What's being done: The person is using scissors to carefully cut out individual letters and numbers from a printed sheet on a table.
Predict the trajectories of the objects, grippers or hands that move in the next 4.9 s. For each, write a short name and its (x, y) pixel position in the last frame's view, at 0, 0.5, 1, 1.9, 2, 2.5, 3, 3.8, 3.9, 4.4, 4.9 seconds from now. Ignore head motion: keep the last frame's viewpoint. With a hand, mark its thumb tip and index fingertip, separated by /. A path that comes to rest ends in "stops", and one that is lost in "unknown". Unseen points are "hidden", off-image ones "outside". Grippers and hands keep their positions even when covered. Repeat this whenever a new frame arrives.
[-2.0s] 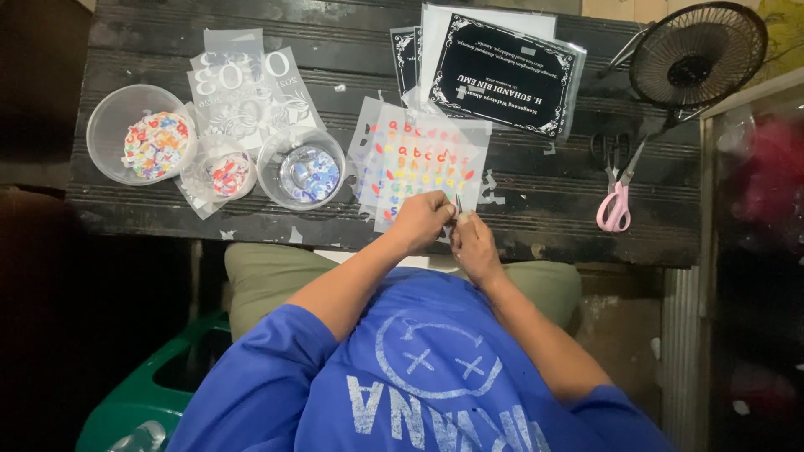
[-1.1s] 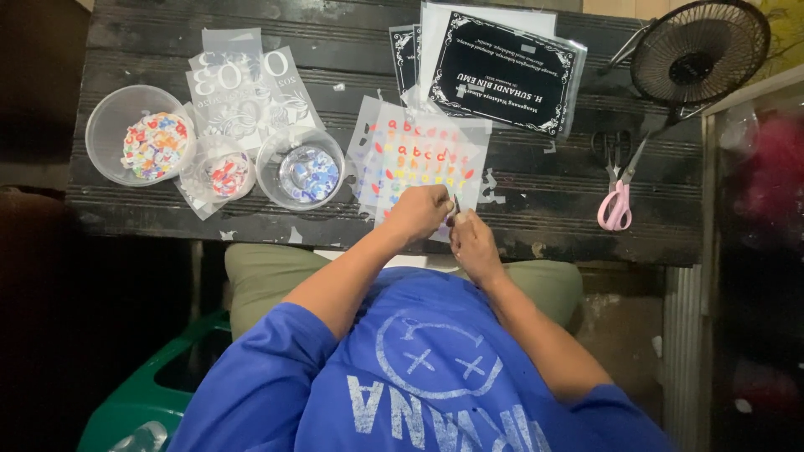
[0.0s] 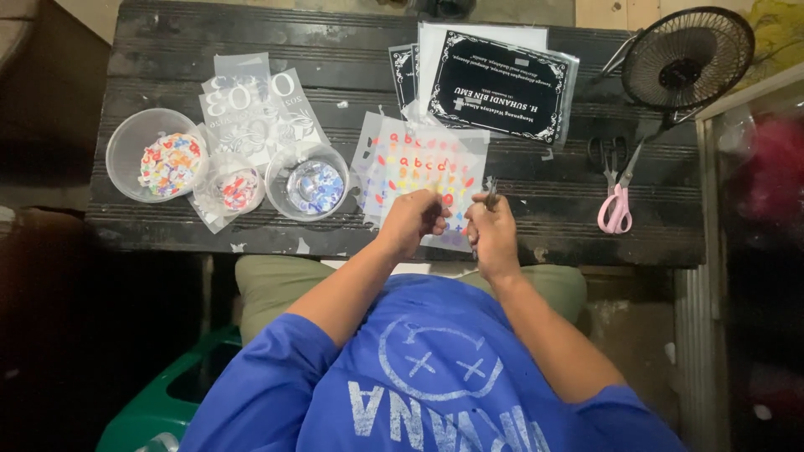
small metal scissors: (485, 211) (474, 197) (476, 195) (462, 225) (455, 229) (456, 218) (456, 218) (456, 216) (457, 216) (457, 216) (465, 223)
left hand: (442, 197)/(444, 205) (445, 201)/(445, 204) (448, 215)/(449, 202) (440, 200)/(440, 206) (440, 199)/(439, 205) (445, 204)/(445, 206) (448, 206)/(449, 210) (449, 205)/(447, 212) (448, 205)/(448, 212) (448, 205)/(447, 211) (435, 199)/(436, 203)
right hand: (475, 203)/(472, 201) (454, 215)/(461, 200) (457, 202)/(462, 189) (466, 211)/(445, 226) (459, 217)/(441, 227) (460, 207)/(447, 230) (461, 208)/(449, 233) (461, 208)/(451, 233) (461, 207)/(450, 233) (461, 212)/(451, 233) (470, 214)/(454, 221)

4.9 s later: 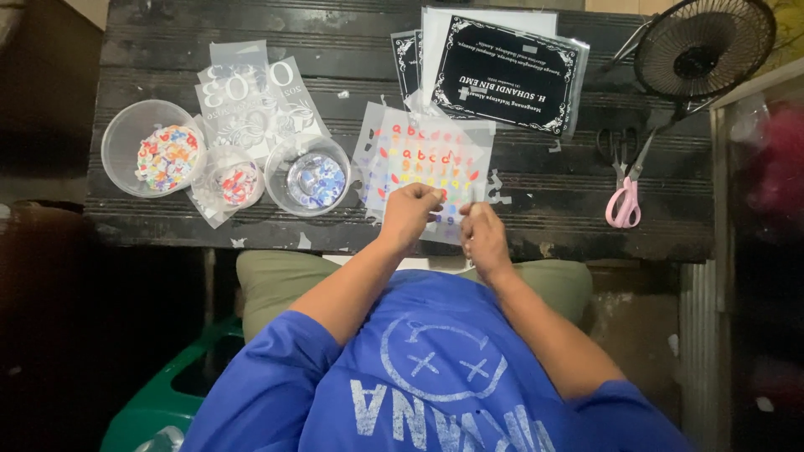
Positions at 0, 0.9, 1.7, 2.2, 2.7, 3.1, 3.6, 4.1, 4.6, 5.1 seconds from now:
small metal scissors: (471, 220) (484, 241) (489, 247) (483, 232) (489, 224) (492, 235) (492, 233) (425, 226) (455, 228) (487, 232)
small red cutout piece: (442, 195) (303, 173) (177, 163) hidden hidden hidden hidden hidden hidden hidden
intact rainbow alphabet sheet: (435, 191) (435, 191) (435, 191) (435, 191) (429, 193) (411, 164) (359, 131) (311, 112) (307, 122) (328, 122)
rainbow alphabet sheet with notched edge: (410, 164) (410, 164) (410, 164) (410, 164) (410, 164) (410, 164) (410, 164) (422, 170) (428, 174) (434, 179)
left hand: (440, 194)/(441, 198) (302, 172)/(305, 173) (185, 166)/(170, 165) (369, 201)/(364, 185) (406, 213)/(386, 208) (395, 180)/(390, 177) (328, 185)/(318, 166) (299, 174)/(281, 163) (294, 180)/(280, 172) (312, 177)/(298, 167)
right hand: (476, 210)/(460, 217) (482, 209)/(478, 215) (482, 216)/(482, 219) (485, 207)/(476, 215) (485, 213)/(488, 217) (494, 212)/(489, 217) (496, 215)/(489, 219) (423, 234)/(425, 215) (456, 224)/(453, 225) (464, 234)/(464, 238)

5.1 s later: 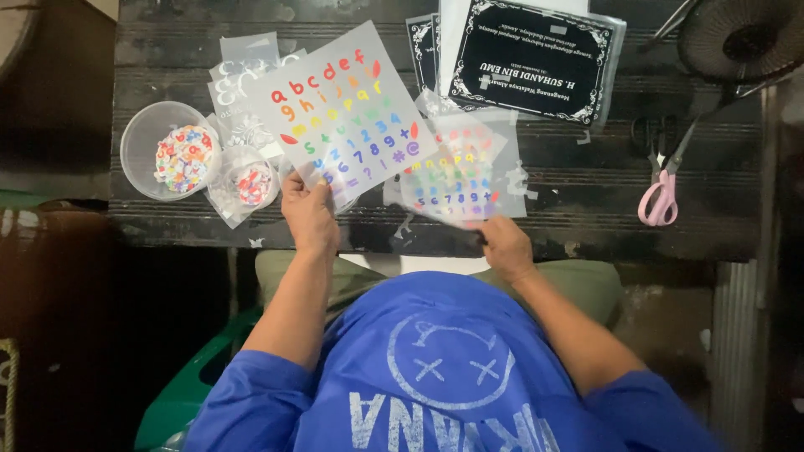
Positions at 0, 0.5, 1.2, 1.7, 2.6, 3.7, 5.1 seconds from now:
small metal scissors: (508, 231) (552, 239) (588, 219) (602, 214) (510, 246) (553, 213) (535, 215)
intact rainbow alphabet sheet: (340, 121) (332, 119) (364, 129) (437, 163) (451, 170) stops
rainbow alphabet sheet with notched edge: (452, 176) (499, 211) (539, 140) (592, 101) (458, 185) (474, 177) (475, 149)
left hand: (325, 180)/(310, 169) (321, 181)/(307, 169) (342, 186)/(329, 170) (411, 193)/(399, 178) (430, 205)/(418, 200) (410, 176)/(402, 157) (426, 181)/(420, 165)
right hand: (484, 233)/(484, 237) (563, 212)/(552, 229) (583, 198)/(588, 196) (607, 186)/(616, 183) (497, 238)/(493, 235) (545, 188)/(550, 186) (525, 193)/(531, 192)

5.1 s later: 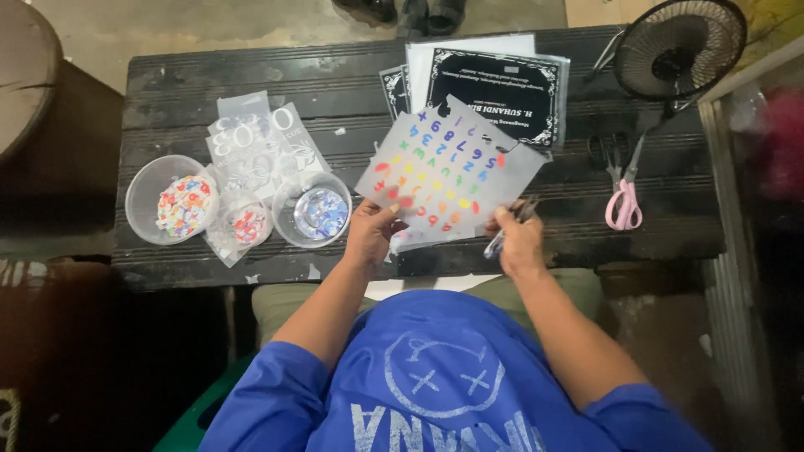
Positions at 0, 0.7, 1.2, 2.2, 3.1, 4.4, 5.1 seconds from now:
small metal scissors: (509, 229) (514, 201) (533, 199) (536, 203) (500, 225) (472, 259) (446, 261)
rainbow alphabet sheet with notched edge: (446, 173) (434, 218) (460, 188) (457, 178) (433, 163) (435, 195) (441, 201)
left hand: (403, 204)/(397, 191) (406, 208)/(413, 194) (398, 193)/(393, 173) (431, 223)/(426, 218) (411, 213)/(405, 202) (415, 202)/(418, 199) (426, 217)/(425, 219)
right hand: (497, 210)/(503, 208) (499, 200)/(518, 170) (526, 182)/(530, 181) (526, 179)/(530, 180) (497, 195)/(489, 201) (457, 238)/(449, 243) (438, 242)/(431, 260)

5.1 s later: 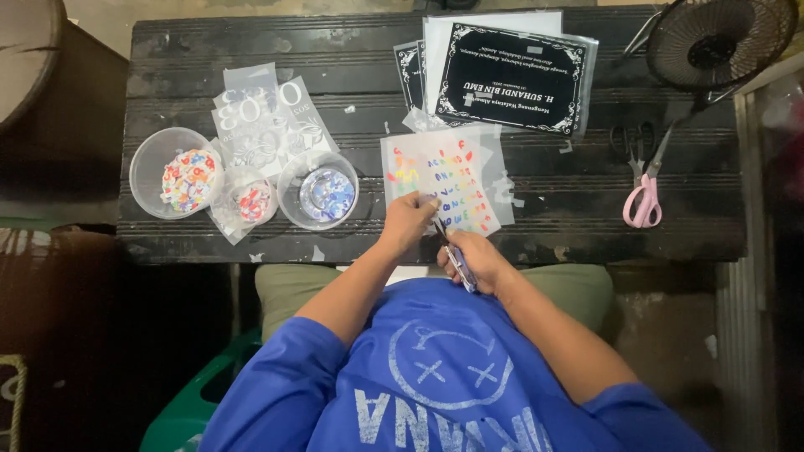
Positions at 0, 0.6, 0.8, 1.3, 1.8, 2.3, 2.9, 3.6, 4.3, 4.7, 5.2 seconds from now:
small metal scissors: (454, 251) (448, 249) (450, 248) (453, 244) (452, 243) (452, 243) (455, 242) (460, 235) stops
rainbow alphabet sheet with notched edge: (452, 188) (463, 190) (458, 183) (459, 176) (463, 176) (464, 171) (473, 184) (488, 178) stops
left hand: (436, 205)/(435, 207) (436, 215)/(437, 221) (436, 219)/(436, 222) (439, 219)/(440, 221) (444, 219)/(442, 225) (446, 220)/(443, 228) (448, 221)/(445, 228) (456, 214)/(452, 221) (458, 217)/(454, 223) stops
right hand: (447, 232)/(439, 250) (449, 231)/(437, 256) (450, 232)/(441, 260) (453, 230)/(447, 257) (454, 229)/(447, 255) (454, 229)/(447, 256) (455, 229)/(449, 254) (462, 222)/(453, 246) stops

